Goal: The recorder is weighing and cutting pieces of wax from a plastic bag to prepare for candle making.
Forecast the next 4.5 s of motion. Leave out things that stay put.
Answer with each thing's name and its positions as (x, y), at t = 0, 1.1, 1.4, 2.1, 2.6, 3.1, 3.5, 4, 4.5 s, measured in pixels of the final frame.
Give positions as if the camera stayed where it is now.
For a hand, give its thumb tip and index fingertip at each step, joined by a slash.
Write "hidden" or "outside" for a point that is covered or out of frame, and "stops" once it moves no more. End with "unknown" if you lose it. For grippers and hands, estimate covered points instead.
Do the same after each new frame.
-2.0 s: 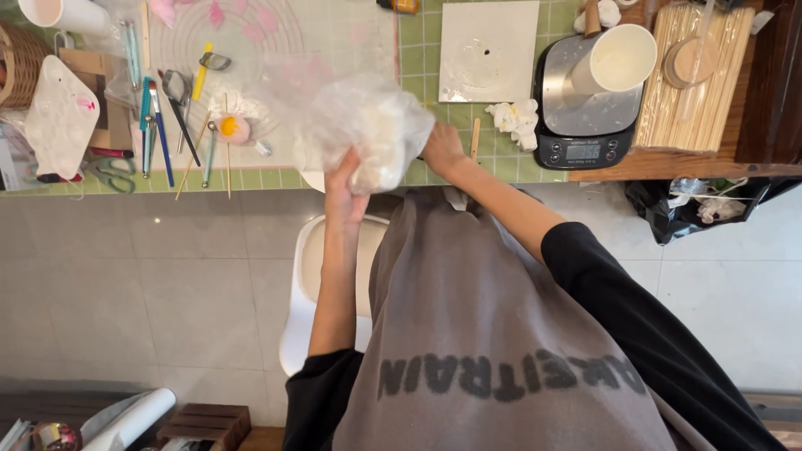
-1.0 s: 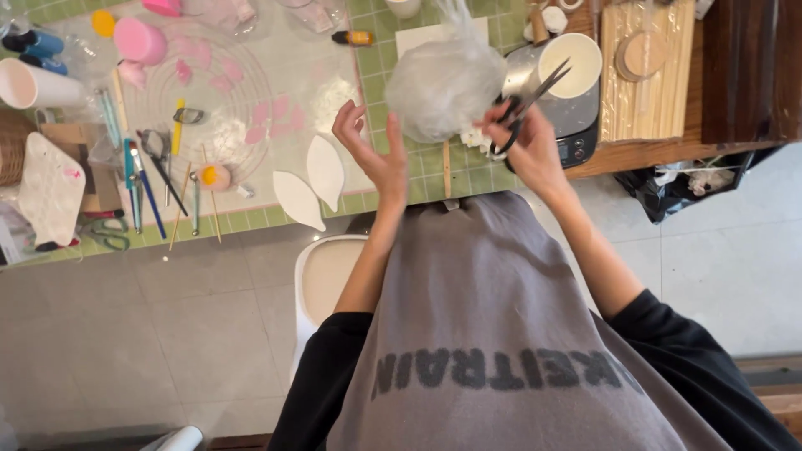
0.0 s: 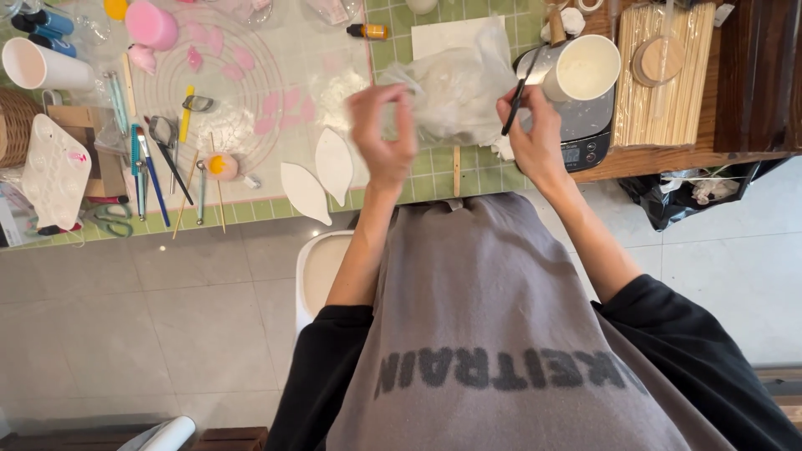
clear plastic bag of white wax: (454, 93) (444, 96) (445, 102) (457, 97) (456, 99) (448, 96) (454, 92) (456, 90) (448, 111)
black-handled scissors: (519, 95) (480, 93) (485, 86) (491, 109) (490, 123) (502, 122) (492, 147) (497, 126) (496, 124)
small white wax piece: hidden hidden hidden hidden hidden (521, 60) (555, 69) hidden hidden
left hand: (406, 100)/(406, 91) (446, 101)/(436, 99) (436, 130)/(427, 126) (447, 108)/(425, 95) (428, 102)/(420, 95) (537, 73)/(527, 66) (569, 77)/(568, 66) (441, 91)/(446, 79) (431, 119)/(420, 121)
right hand: (501, 104)/(509, 99) (458, 105)/(476, 78) (469, 104)/(483, 79) (465, 136)/(496, 83) (464, 145)/(495, 115) (475, 138)/(494, 121) (482, 146)/(497, 113) (468, 141)/(487, 120) (480, 138)/(499, 120)

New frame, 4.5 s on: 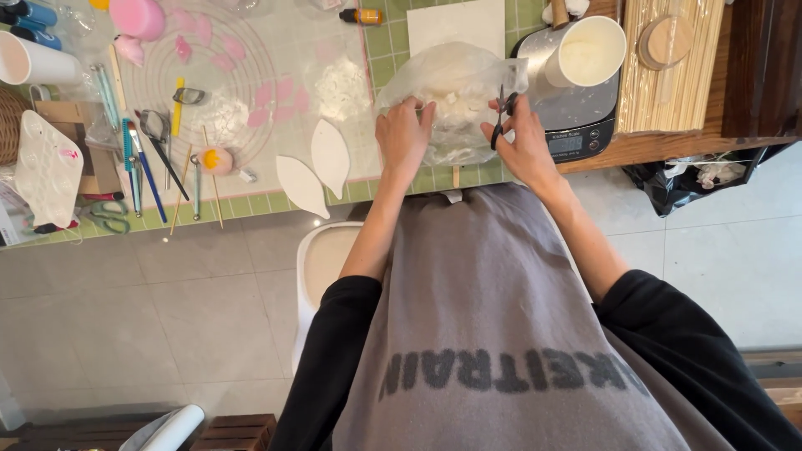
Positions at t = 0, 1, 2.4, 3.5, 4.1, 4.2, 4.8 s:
black-handled scissors: (501, 113) (522, 113) (520, 119) (515, 141) (523, 118) (518, 114) (517, 105)
small white wax piece: hidden hidden (454, 91) (592, 66) hidden hidden hidden
left hand: (433, 108)/(422, 111) (510, 99)/(498, 78) (462, 98)/(446, 98) (586, 76)/(596, 43) (454, 109)/(453, 105) (456, 118)/(456, 111) (460, 126)/(482, 94)
right hand: (485, 128)/(505, 108) (497, 128)/(515, 110) (495, 130)/(508, 121) (507, 131)/(511, 123) (495, 130)/(509, 133) (491, 128)/(507, 129) (490, 129)/(511, 123)

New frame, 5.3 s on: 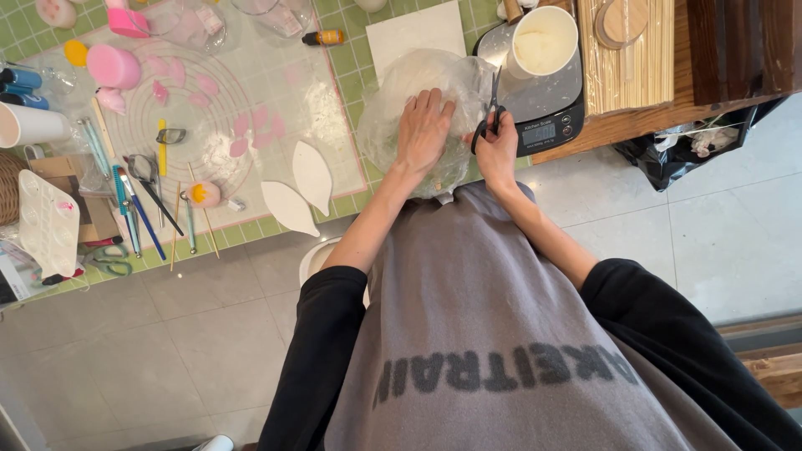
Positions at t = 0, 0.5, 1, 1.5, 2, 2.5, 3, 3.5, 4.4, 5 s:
black-handled scissors: (493, 105) (494, 107) (495, 106) (493, 115) (495, 116) (496, 99) (488, 105) (453, 136) (463, 130) (455, 126)
small white wax piece: hidden hidden (431, 122) (491, 55) hidden hidden hidden hidden hidden hidden
left hand: (433, 129)/(449, 104) (435, 133)/(442, 104) (433, 133)/(429, 115) (513, 74)/(512, 41) (490, 51)/(494, 25) (371, 114)/(376, 98) (405, 122)/(409, 109) (461, 56)/(458, 53) (436, 74)/(447, 64) (416, 84)/(435, 65)
right hand: (469, 135)/(487, 126) (471, 135)/(489, 126) (470, 134)/(489, 124) (471, 137)/(486, 124) (471, 134)/(485, 124) (466, 121)/(486, 116) (468, 121)/(491, 120) (459, 158)/(476, 154) (456, 126)/(465, 156) (440, 149)/(476, 156)

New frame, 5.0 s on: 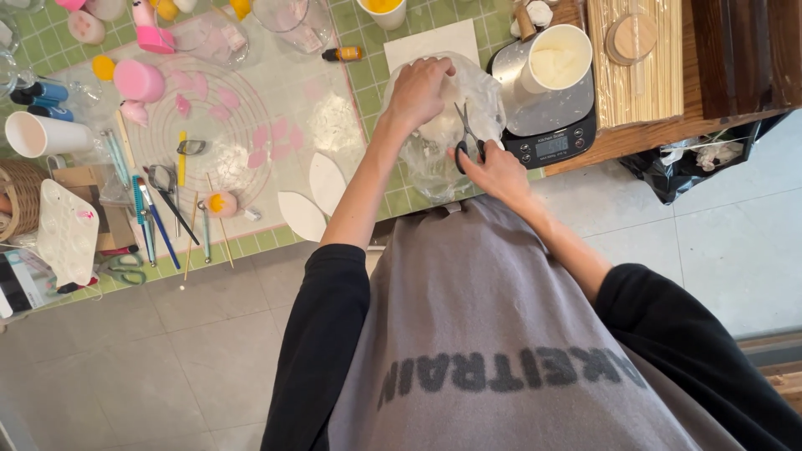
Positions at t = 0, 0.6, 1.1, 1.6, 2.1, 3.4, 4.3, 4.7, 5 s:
black-handled scissors: (467, 133) (462, 128) (471, 123) (464, 117) (466, 117) (467, 122) (534, 123) (564, 123) (532, 139)
small white wax piece: hidden hidden hidden hidden hidden hidden (521, 83) (553, 87) hidden
left hand: (430, 92)/(448, 75) (433, 79)/(444, 70) (450, 79)/(473, 59) (445, 75)/(468, 55) (447, 21)/(453, 8) (427, 36)/(417, 25) (516, 87)/(519, 71) (569, 74)/(567, 65) (554, 64)/(558, 59)
right hand: (453, 154)/(487, 162) (451, 139)/(473, 161) (461, 135)/(478, 163) (446, 138)/(484, 146) (456, 132)/(482, 150) (467, 139)/(489, 145) (526, 144)/(553, 146) (539, 156)/(583, 161) (515, 171)/(555, 174)

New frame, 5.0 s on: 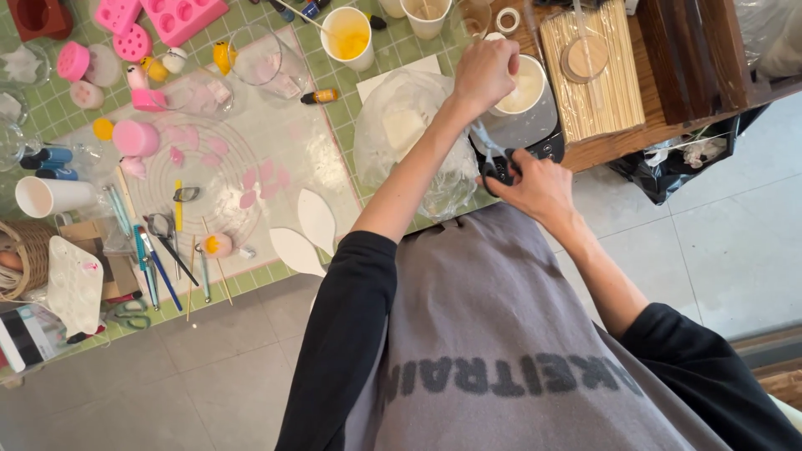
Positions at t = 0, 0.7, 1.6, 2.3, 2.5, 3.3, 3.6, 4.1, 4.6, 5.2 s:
clear plastic bag of white wax: (409, 138) (418, 134) (418, 128) (421, 130) (415, 127) (418, 130) (421, 130) (407, 137) (373, 162) (390, 167)
black-handled scissors: (491, 150) (449, 168) (443, 137) (438, 130) (433, 127) (433, 128) (435, 130) (475, 84) (443, 114) (477, 96)
left hand: (506, 79)/(509, 75) (402, 119)/(415, 120) (414, 97)/(426, 92) (404, 90)/(421, 90) (411, 81)/(423, 80) (413, 65)/(397, 49) (418, 72)/(406, 55) (415, 221)/(432, 177) (333, 211)/(340, 201) (363, 191)/(348, 176)
right hand: (479, 182)/(518, 181) (445, 182)/(460, 199) (446, 139)/(448, 163) (426, 154)/(464, 151) (423, 150)/(464, 137) (421, 156)/(468, 140) (423, 159)/(468, 140) (476, 106)/(487, 110) (434, 143)/(459, 117) (476, 120)/(486, 118)

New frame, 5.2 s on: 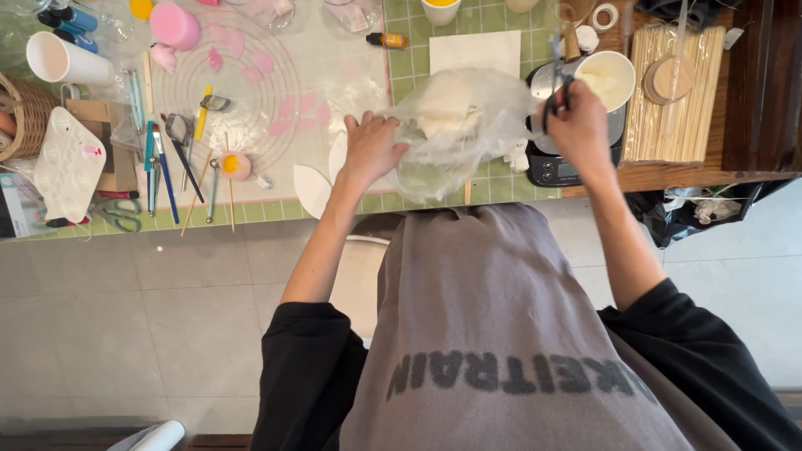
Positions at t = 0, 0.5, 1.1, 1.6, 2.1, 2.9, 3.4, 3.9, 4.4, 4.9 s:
clear plastic bag of white wax: (456, 125) (467, 113) (471, 106) (459, 122) (468, 119) (479, 152) (469, 152) (463, 155) (479, 148) (474, 146)
black-handled scissors: (556, 83) (617, 50) (562, 85) (455, 106) (565, 65) (518, 78) (519, 58) (490, 90) (507, 84) (523, 75)
left hand: (405, 146)/(393, 126) (384, 139)/(379, 112) (482, 133)/(487, 116) (400, 144)/(376, 134) (408, 122)/(384, 121) (500, 108)/(506, 90) (490, 95)/(488, 98) (483, 99)/(476, 98) (479, 110)/(471, 96) (469, 117)/(460, 117)
right hand: (546, 107)/(558, 108) (572, 75)/(596, 58) (518, 109)/(544, 98) (462, 120)/(464, 99) (555, 91)/(574, 79) (491, 98)/(506, 67) (494, 87)/(493, 88) (460, 131)/(465, 109) (494, 116)/(506, 96) (497, 105)/(512, 96)

